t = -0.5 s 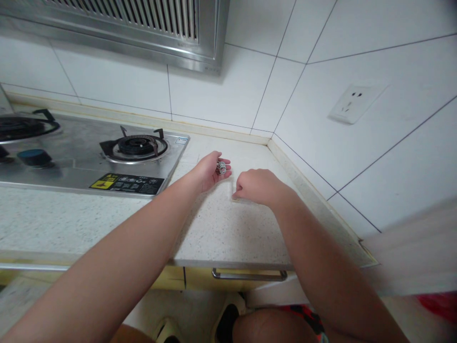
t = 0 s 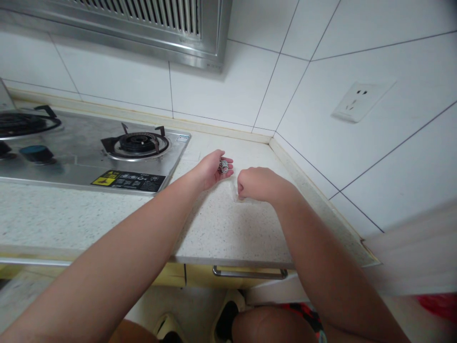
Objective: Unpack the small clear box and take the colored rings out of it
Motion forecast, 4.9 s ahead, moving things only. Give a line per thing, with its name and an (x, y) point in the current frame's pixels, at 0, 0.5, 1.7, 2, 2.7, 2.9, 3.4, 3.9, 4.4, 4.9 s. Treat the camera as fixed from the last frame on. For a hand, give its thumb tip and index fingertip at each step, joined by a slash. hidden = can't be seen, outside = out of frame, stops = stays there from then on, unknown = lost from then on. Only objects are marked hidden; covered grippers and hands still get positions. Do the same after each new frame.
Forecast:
bunch of small colored rings: (224, 166) (223, 167) (224, 167) (224, 166) (224, 168) (226, 171) (226, 172) (227, 175) (224, 173) (224, 171)
small yellow ring: hidden hidden hidden hidden (236, 178) (231, 168) (227, 219) hidden hidden hidden
left hand: (223, 154)/(232, 161) (224, 154)/(232, 162) (224, 154)/(232, 162) (224, 154)/(231, 162) (225, 155)/(233, 164) (230, 157)/(236, 167) (231, 159)/(237, 167) (236, 172)/(234, 171) (234, 168)/(231, 169) (233, 165)/(231, 167)
right hand: (243, 194)/(244, 192) (244, 191)/(243, 192) (240, 190)/(239, 192) (241, 190)/(241, 194) (242, 176)/(240, 177) (235, 166)/(233, 166) (231, 166)/(227, 165) (236, 169)/(236, 171) stops

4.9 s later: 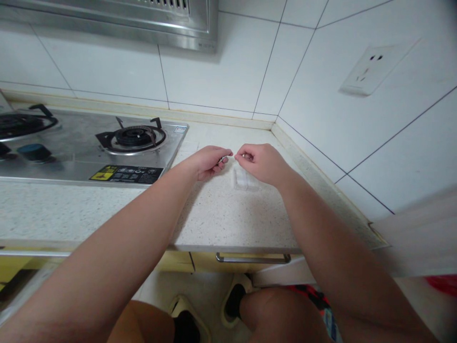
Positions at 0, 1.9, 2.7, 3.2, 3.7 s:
bunch of small colored rings: (224, 160) (189, 163) stops
left hand: (233, 153)/(230, 156) (189, 148)/(187, 153) (179, 169)/(191, 166) (187, 156)/(185, 159) (171, 169)/(196, 163)
right hand: (237, 157)/(239, 160) (250, 161)/(251, 165) (248, 164)/(250, 168) stops

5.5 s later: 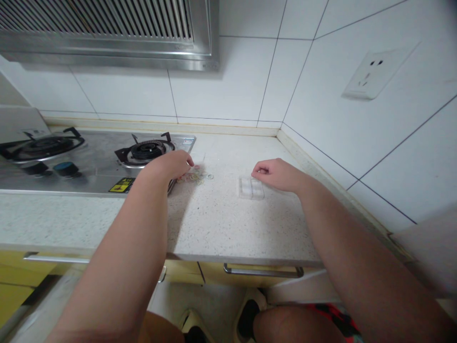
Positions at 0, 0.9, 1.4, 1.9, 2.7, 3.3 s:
right hand: (254, 175)/(255, 177) (254, 175)/(254, 177) (254, 176)/(254, 177) (254, 175)/(254, 177) (255, 175)/(256, 176) (254, 184)/(254, 173)

